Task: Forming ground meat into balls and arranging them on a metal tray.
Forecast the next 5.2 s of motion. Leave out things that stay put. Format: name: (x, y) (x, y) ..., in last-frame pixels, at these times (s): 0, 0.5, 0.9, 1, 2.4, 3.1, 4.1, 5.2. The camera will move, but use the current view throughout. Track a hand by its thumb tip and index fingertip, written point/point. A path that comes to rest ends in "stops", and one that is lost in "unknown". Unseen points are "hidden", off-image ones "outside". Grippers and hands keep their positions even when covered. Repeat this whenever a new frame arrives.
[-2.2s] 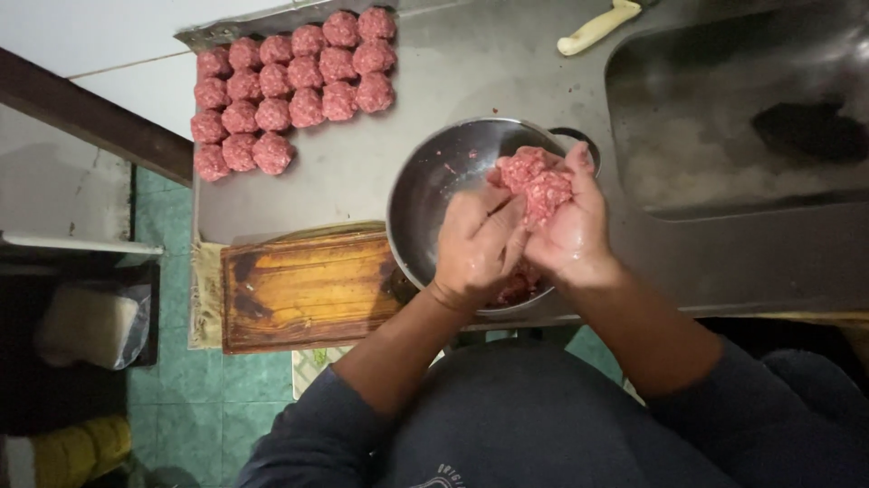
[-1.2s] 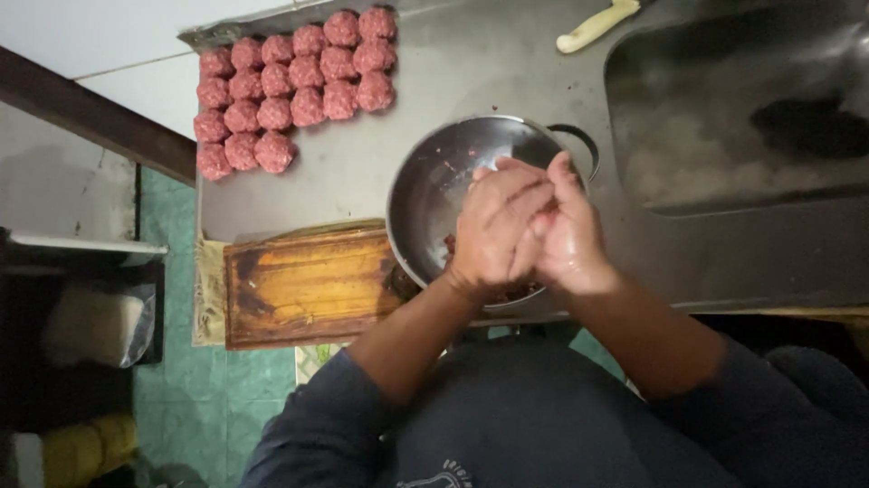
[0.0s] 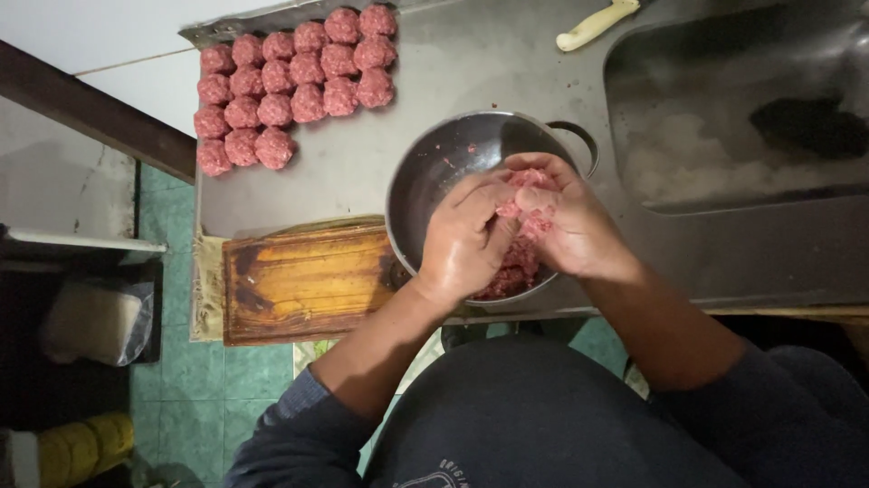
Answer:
raw meatball: (530, 199) (564, 179) (483, 191) (524, 198) (495, 204) (513, 207) (308, 140) (308, 144)
left hand: (519, 212)/(519, 191) (488, 223)/(501, 197) (483, 179)/(488, 152) (505, 196)/(513, 165) (507, 201)/(515, 184) (447, 191)/(476, 162) (318, 144)/(307, 129) (547, 248)/(536, 239)
right hand: (531, 188)/(512, 162) (566, 172)/(559, 142) (565, 162)/(506, 159) (559, 161)/(511, 164) (569, 155)/(494, 164) (573, 158)/(507, 177) (517, 199)/(515, 193) (543, 207)/(543, 199)

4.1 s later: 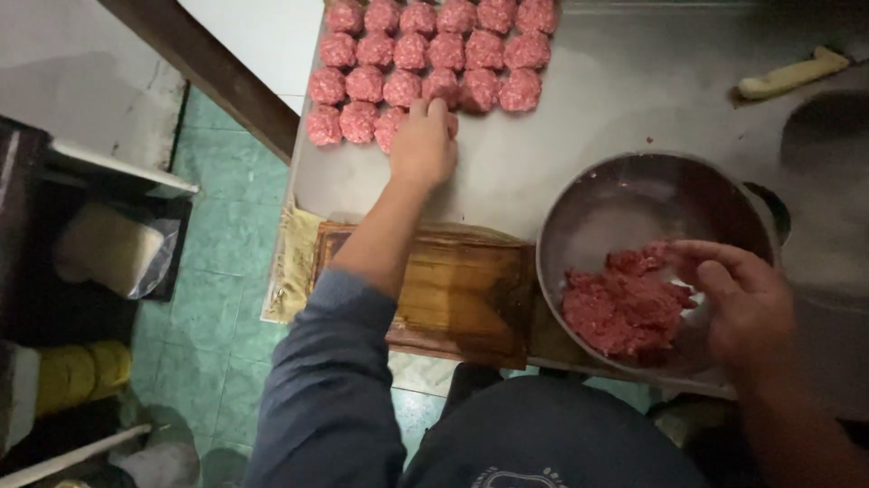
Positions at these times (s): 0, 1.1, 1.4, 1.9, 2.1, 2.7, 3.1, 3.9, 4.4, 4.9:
raw meatball: hidden hidden hidden hidden hidden (633, 238) (692, 287) (731, 248) (751, 253) (745, 302)
left hand: (450, 136)/(442, 117) (699, 314)/(681, 299) (671, 297)/(665, 290) (623, 250)/(614, 234) (642, 251)/(627, 231) (683, 245)/(677, 227) (793, 313)/(794, 275) (782, 293)/(792, 246) (826, 320)/(832, 254) (827, 345)/(841, 291)
right hand: (706, 262)/(692, 250) (742, 281)/(741, 271) (760, 278)/(754, 269) (755, 279)/(750, 269) (757, 273)/(755, 262) (733, 249)/(704, 208) (744, 257)/(693, 233) (831, 240)/(726, 212) (851, 236)/(745, 214) (837, 250)/(722, 233)

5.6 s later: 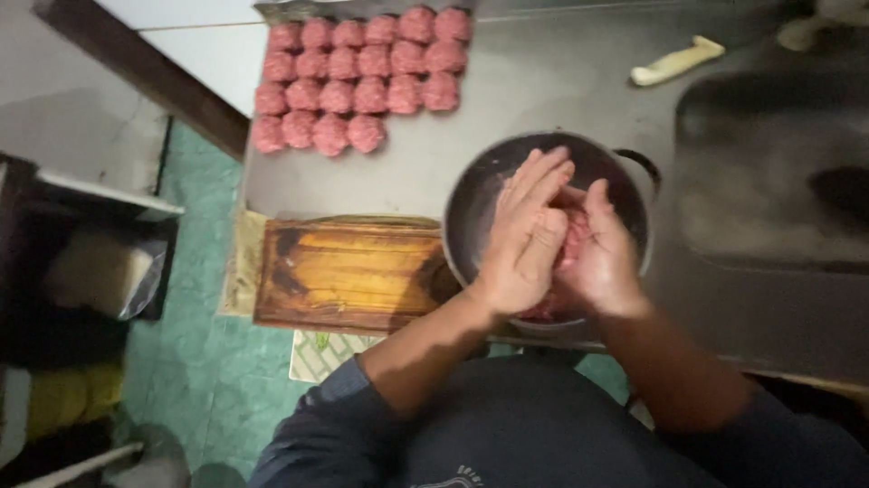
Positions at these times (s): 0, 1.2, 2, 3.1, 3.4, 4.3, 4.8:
raw meatball: (568, 237) (414, 129) stops
raw meatball: hidden (587, 269) (595, 275) (626, 217) (611, 227) (614, 216) (617, 227)
steel bowl with handles: (546, 229) (539, 234) (527, 229) (560, 226) stops
left hand: (534, 207)/(550, 185) (578, 272)/(573, 245) (628, 255)/(607, 262) (628, 254)/(620, 185) (595, 243)/(603, 202) (574, 243)/(568, 197) (627, 234)/(626, 196)
right hand: (616, 194)/(562, 192) (638, 208)/(675, 174) (624, 206)/(659, 172) (648, 172)/(611, 179) (641, 184)/(597, 186) (623, 213)/(612, 171) (641, 192)/(601, 207)

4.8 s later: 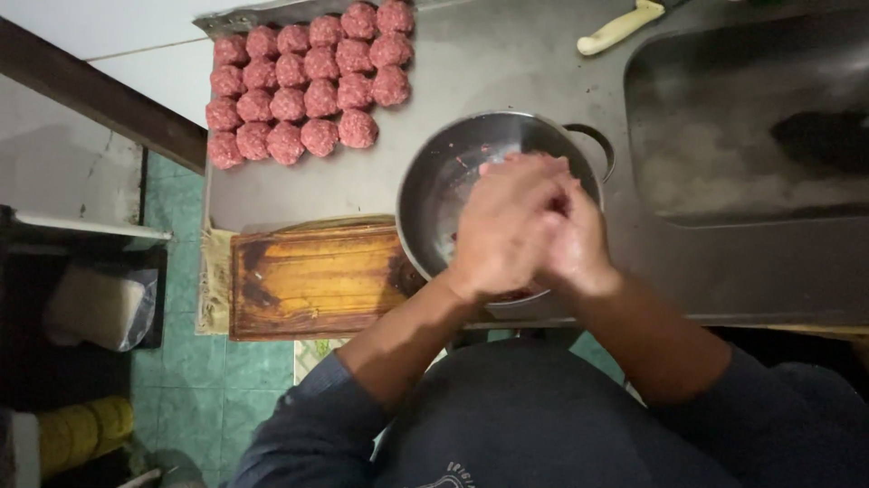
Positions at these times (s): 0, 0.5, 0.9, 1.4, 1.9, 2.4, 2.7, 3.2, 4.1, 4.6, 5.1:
raw meatball: (546, 203) (545, 217) (534, 191) (531, 184) (584, 169) (551, 213) (559, 228) (454, 164) (390, 123) stops
raw meatball: hidden hidden hidden hidden hidden hidden hidden hidden hidden (537, 263) (535, 187)
left hand: (544, 211)/(542, 173) (568, 231)/(565, 190) (486, 207)/(486, 175) (517, 226)/(506, 205) (486, 248)/(505, 233) (573, 225)/(567, 194) (575, 240)/(569, 199) (461, 174)/(446, 131) (484, 249)/(485, 240) (565, 275)/(553, 284) (527, 171)/(538, 136)
right hand: (573, 164)/(533, 185) (586, 161)/(538, 165) (601, 149)/(530, 164) (592, 162)/(522, 154) (662, 131)/(579, 141) (605, 159)/(507, 167) (592, 167)/(547, 193) (550, 173)/(507, 141) (579, 176)/(613, 134) (574, 170)/(606, 131) (602, 158)/(555, 151)

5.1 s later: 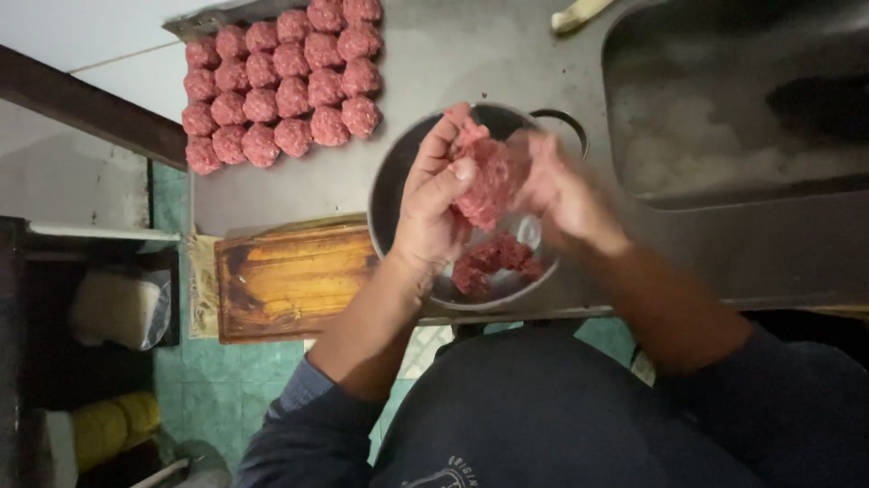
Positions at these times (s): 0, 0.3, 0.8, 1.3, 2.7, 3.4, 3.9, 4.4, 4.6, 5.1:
raw meatball: (482, 179) (484, 189) (463, 191) (507, 210) (469, 197) (503, 210) (504, 213) (517, 217) (512, 205) (510, 204)
left hand: (469, 165)/(483, 126) (475, 193)/(468, 156) (459, 203)/(445, 163) (466, 182)/(481, 172) (412, 149)/(454, 145) (512, 209)/(505, 176) (512, 220)/(510, 186) (520, 221)/(518, 188) (492, 202)/(507, 172) (496, 203)/(500, 166)
right hand: (551, 145)/(507, 140) (491, 207)/(485, 161) (469, 222)/(464, 202) (522, 163)/(482, 147) (511, 170)/(477, 164) (541, 145)/(474, 156) (543, 150)/(478, 164) (547, 151)/(481, 167) (558, 153)/(485, 158) (546, 150)/(476, 164)

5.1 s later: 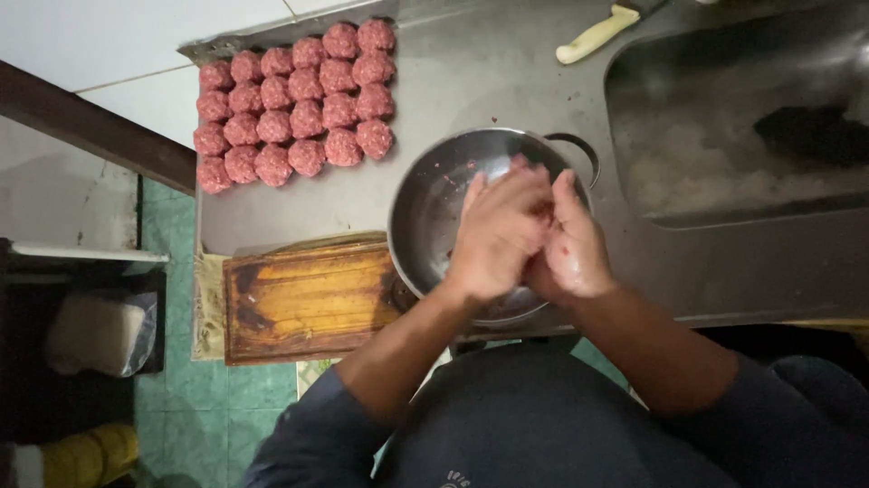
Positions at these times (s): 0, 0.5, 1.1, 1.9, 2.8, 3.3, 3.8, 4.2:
raw meatball: (534, 221) (525, 209) (568, 192) (532, 224) (231, 203) (210, 198) stops
loose ground meat: (513, 269) (513, 269) (513, 269) (513, 269) (513, 269) (513, 269) (530, 276) (534, 285)
left hand: (536, 218)/(535, 183) (518, 241)/(512, 205) (492, 240)/(506, 211) (504, 238)/(487, 176) (192, 194)/(177, 185) (248, 200)/(246, 191) (545, 264)/(537, 245) (547, 291)/(532, 294)
right hand: (574, 169)/(505, 181) (522, 221)/(514, 174) (588, 184)/(574, 166) (564, 171)/(501, 183) (527, 231)/(529, 207) (549, 207)/(562, 183) (561, 173)/(583, 124) (561, 170)/(582, 124)

